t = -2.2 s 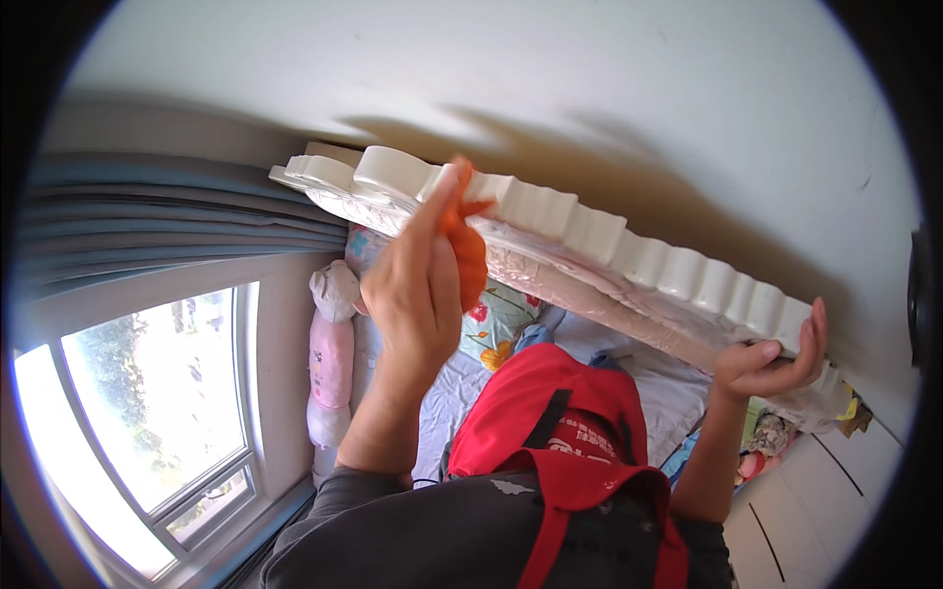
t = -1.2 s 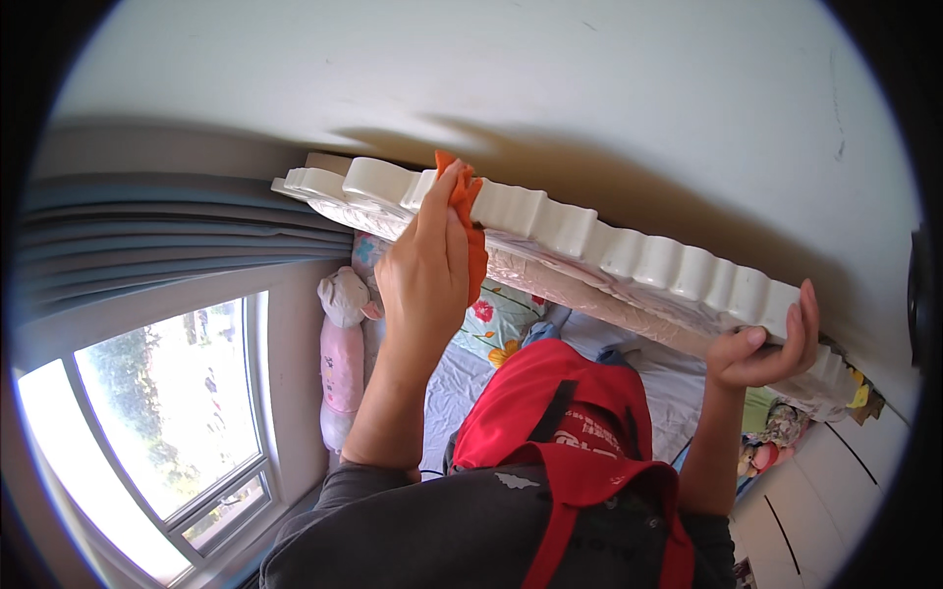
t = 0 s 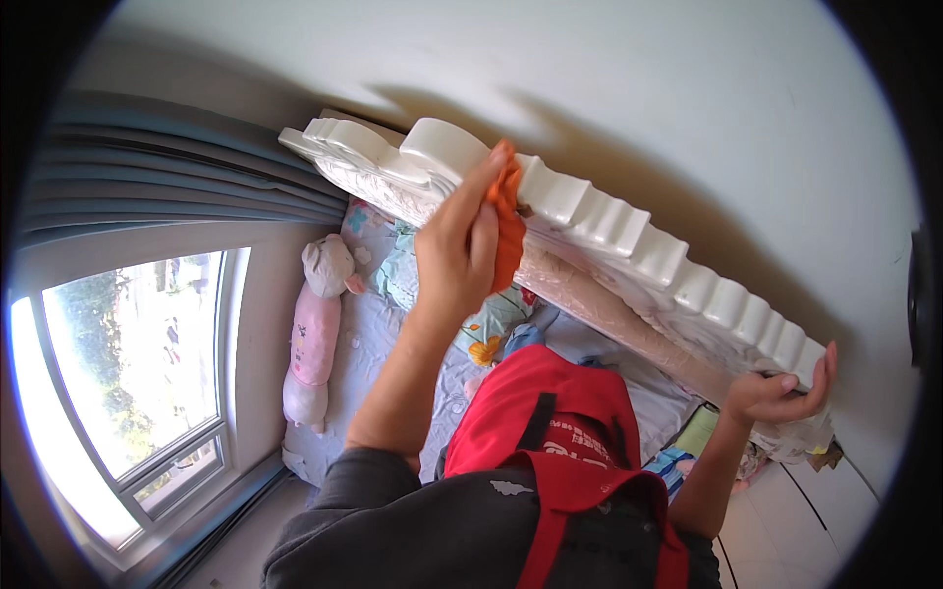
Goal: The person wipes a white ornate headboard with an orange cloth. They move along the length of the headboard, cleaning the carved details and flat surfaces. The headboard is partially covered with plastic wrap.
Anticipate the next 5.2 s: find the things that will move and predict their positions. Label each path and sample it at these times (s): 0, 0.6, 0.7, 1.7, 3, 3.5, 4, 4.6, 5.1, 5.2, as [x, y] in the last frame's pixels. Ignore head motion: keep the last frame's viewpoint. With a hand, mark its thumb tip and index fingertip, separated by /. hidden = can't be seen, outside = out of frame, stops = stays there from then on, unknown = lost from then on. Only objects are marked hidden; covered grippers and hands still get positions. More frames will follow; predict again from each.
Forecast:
orange cloth: [507, 218] [507, 210] [507, 216] [564, 209] [588, 205] [657, 262] [656, 265] [641, 259] [619, 228] [612, 223]
left hand: [480, 206]/[494, 161] [478, 191]/[498, 152] [475, 198]/[496, 160] [551, 221]/[561, 180] [595, 260]/[614, 215] [631, 294]/[652, 243] [639, 290]/[663, 239] [619, 298]/[653, 257] [601, 261]/[622, 207] [588, 264]/[610, 209]

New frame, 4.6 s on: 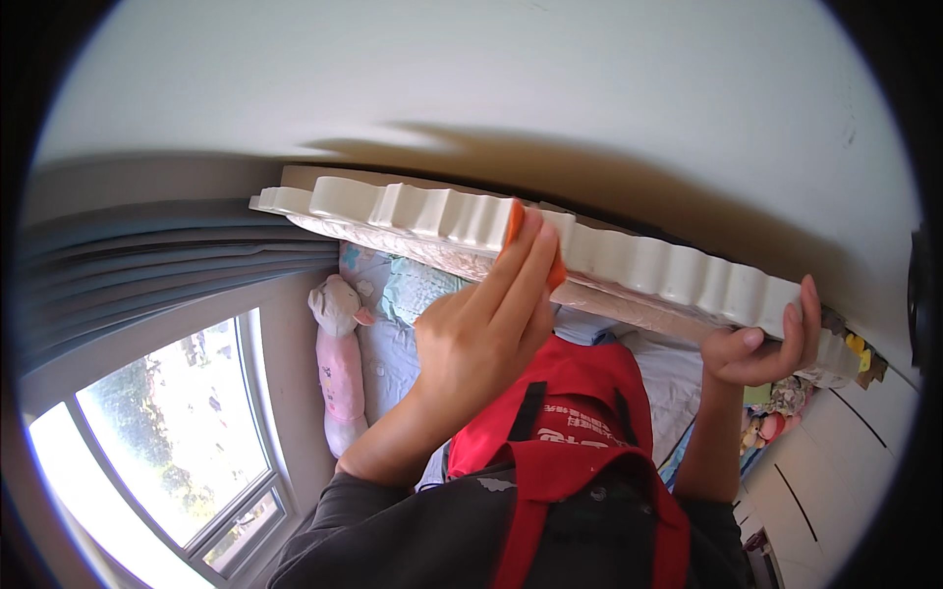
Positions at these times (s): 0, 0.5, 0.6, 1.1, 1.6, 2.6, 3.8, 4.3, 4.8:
orange cloth: [533, 243] [497, 220] [489, 217] [374, 246] [382, 235] [396, 229] [381, 205] [355, 208] [380, 252]
left hand: [525, 288]/[541, 237] [497, 256]/[484, 201] [486, 263]/[475, 206] [389, 242]/[370, 206] [388, 238]/[380, 202] [384, 229]/[381, 194] [395, 215]/[377, 194] [358, 219]/[355, 205] [335, 201]/[370, 205]
right hand: [759, 329]/[792, 301] [771, 331]/[803, 303] [773, 331]/[805, 303] [782, 330]/[813, 299] [782, 334]/[812, 302] [780, 338]/[811, 303] [788, 329]/[820, 295] [790, 330]/[823, 295] [789, 318]/[817, 288]

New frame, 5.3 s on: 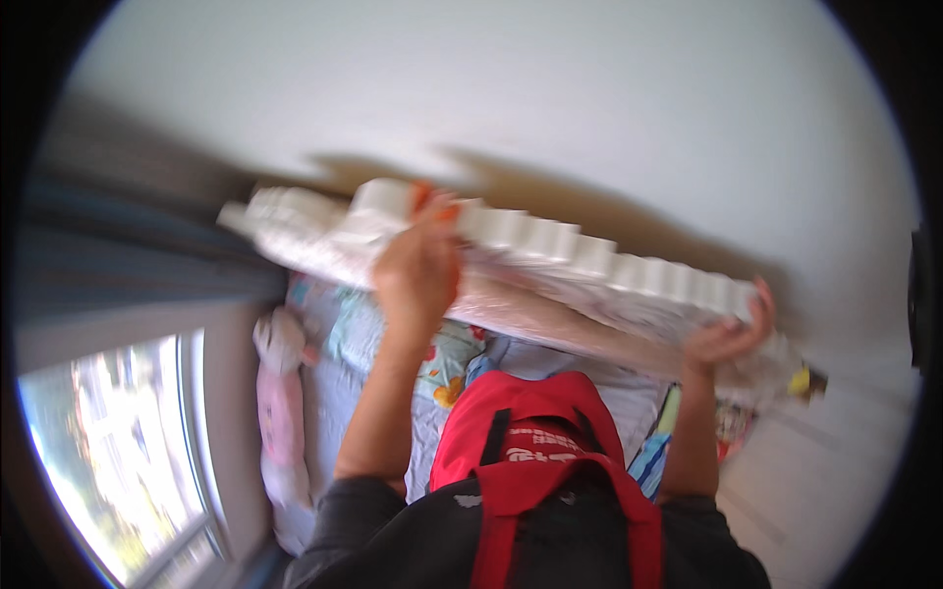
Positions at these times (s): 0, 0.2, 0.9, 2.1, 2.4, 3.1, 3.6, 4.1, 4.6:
orange cloth: [436, 209] [443, 264] [781, 346] [753, 356] [766, 339] [754, 300] [748, 295] [749, 283] [732, 281]
left hand: [424, 221]/[430, 206] [436, 213]/[451, 200] [744, 305]/[758, 277] [771, 299]/[739, 264] [769, 315]/[776, 249] [744, 343]/[764, 323] [748, 374]/[736, 347] [682, 254]/[695, 236] [658, 228]/[677, 210]
right hand: [734, 313]/[750, 292] [727, 305]/[740, 285] [772, 345]/[786, 330] [749, 375]/[755, 353] [759, 340]/[773, 318] [749, 320]/[766, 289] [724, 335]/[743, 303] [727, 318]/[739, 293] [711, 319]/[719, 293]

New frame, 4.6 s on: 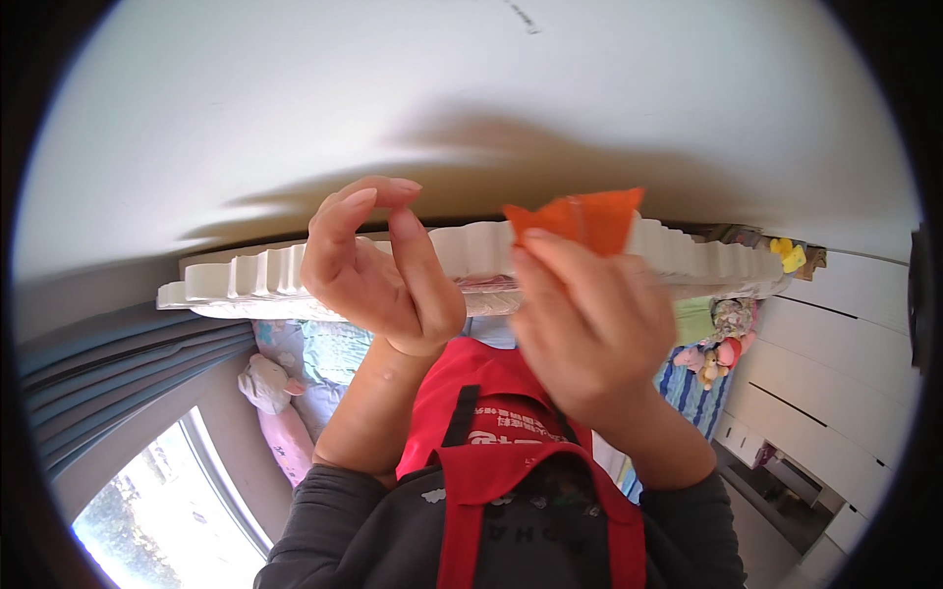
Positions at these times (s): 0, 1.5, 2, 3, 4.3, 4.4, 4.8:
orange cloth: [579, 224] [628, 228] [633, 259] [718, 301] [761, 299] [781, 285] [770, 270]
left hand: [396, 210]/[367, 191] [402, 209]/[402, 186] [413, 210]/[414, 193] [437, 213]/[446, 196] [749, 238]/[759, 223] [749, 238]/[757, 221] [751, 238]/[749, 223]
right hand: [562, 288]/[552, 252] [639, 293]/[601, 249] [659, 276]/[622, 232] [713, 332]/[718, 307] [759, 319]/[761, 308] [777, 301]/[785, 286] [762, 291]/[769, 273]

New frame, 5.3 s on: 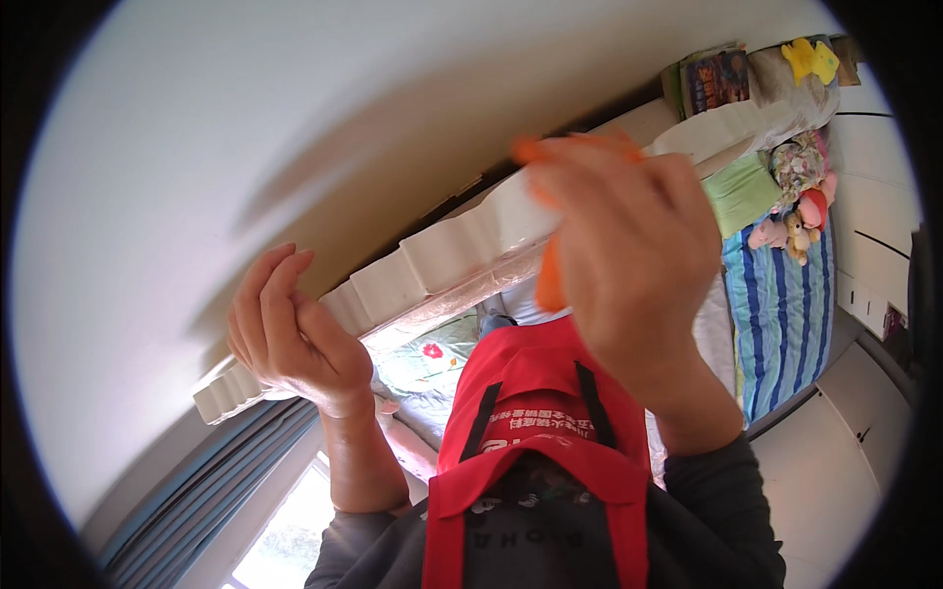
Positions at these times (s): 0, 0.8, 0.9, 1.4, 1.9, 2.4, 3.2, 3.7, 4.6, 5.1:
orange cloth: [560, 184] [564, 186] [549, 214] [550, 237] [490, 203] [587, 195] [601, 170] [703, 178] [763, 101] [755, 101]
left hand: [294, 297]/[306, 257] [295, 289]/[313, 253] [297, 290]/[315, 257] [301, 295]/[315, 258] [297, 295]/[311, 254] [290, 294]/[308, 253] [275, 277]/[284, 239] [446, 214]/[426, 145] [593, 88]/[588, 121] [580, 91]/[575, 129]
right hand: [548, 219]/[549, 186] [537, 265]/[518, 227] [520, 283]/[502, 241] [501, 291]/[474, 243] [486, 251]/[484, 222] [594, 203]/[594, 168] [596, 212]/[605, 176] [710, 193]/[716, 168] [754, 136]/[755, 110] [754, 133]/[750, 103]

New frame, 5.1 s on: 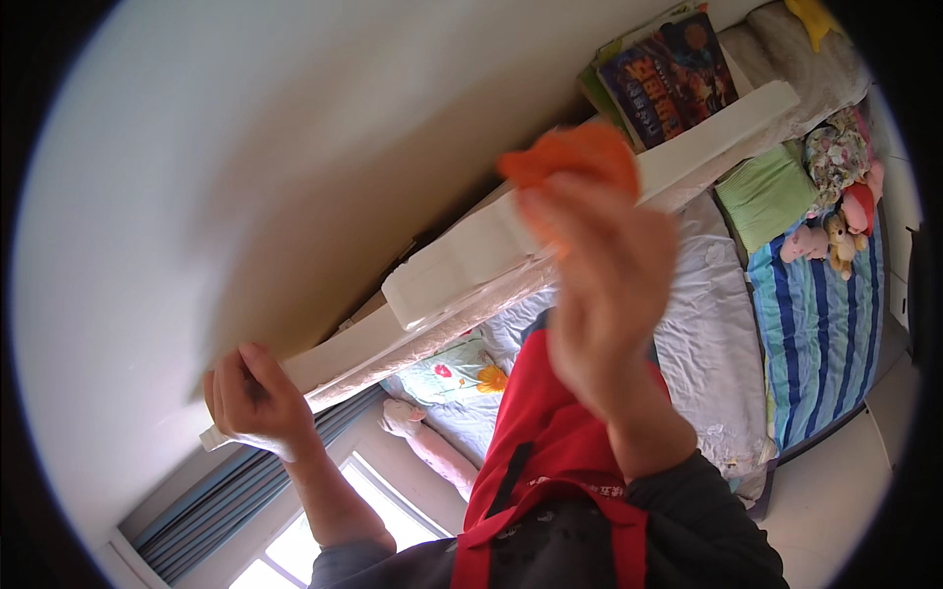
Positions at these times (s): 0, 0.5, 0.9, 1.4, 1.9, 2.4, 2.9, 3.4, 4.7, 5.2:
orange cloth: [575, 168] [580, 165] [589, 196] [549, 169] [585, 204] [620, 189] [622, 182] [578, 172] [550, 315] [644, 191]
left hand: [238, 339]/[259, 354] [246, 339]/[267, 349] [243, 345]/[258, 344] [242, 353]/[257, 349] [241, 356]/[256, 352] [239, 354]/[255, 343] [243, 349]/[254, 346] [247, 356]/[257, 349] [251, 365]/[268, 363] [264, 373]/[273, 367]
right hand: [567, 242]/[536, 192] [553, 253]/[539, 210] [555, 279]/[532, 230] [548, 243]/[510, 194] [571, 281]/[548, 231] [659, 210]/[619, 159] [604, 242]/[594, 193] [594, 230]/[558, 174] [579, 318]/[581, 268] [596, 239]/[669, 183]

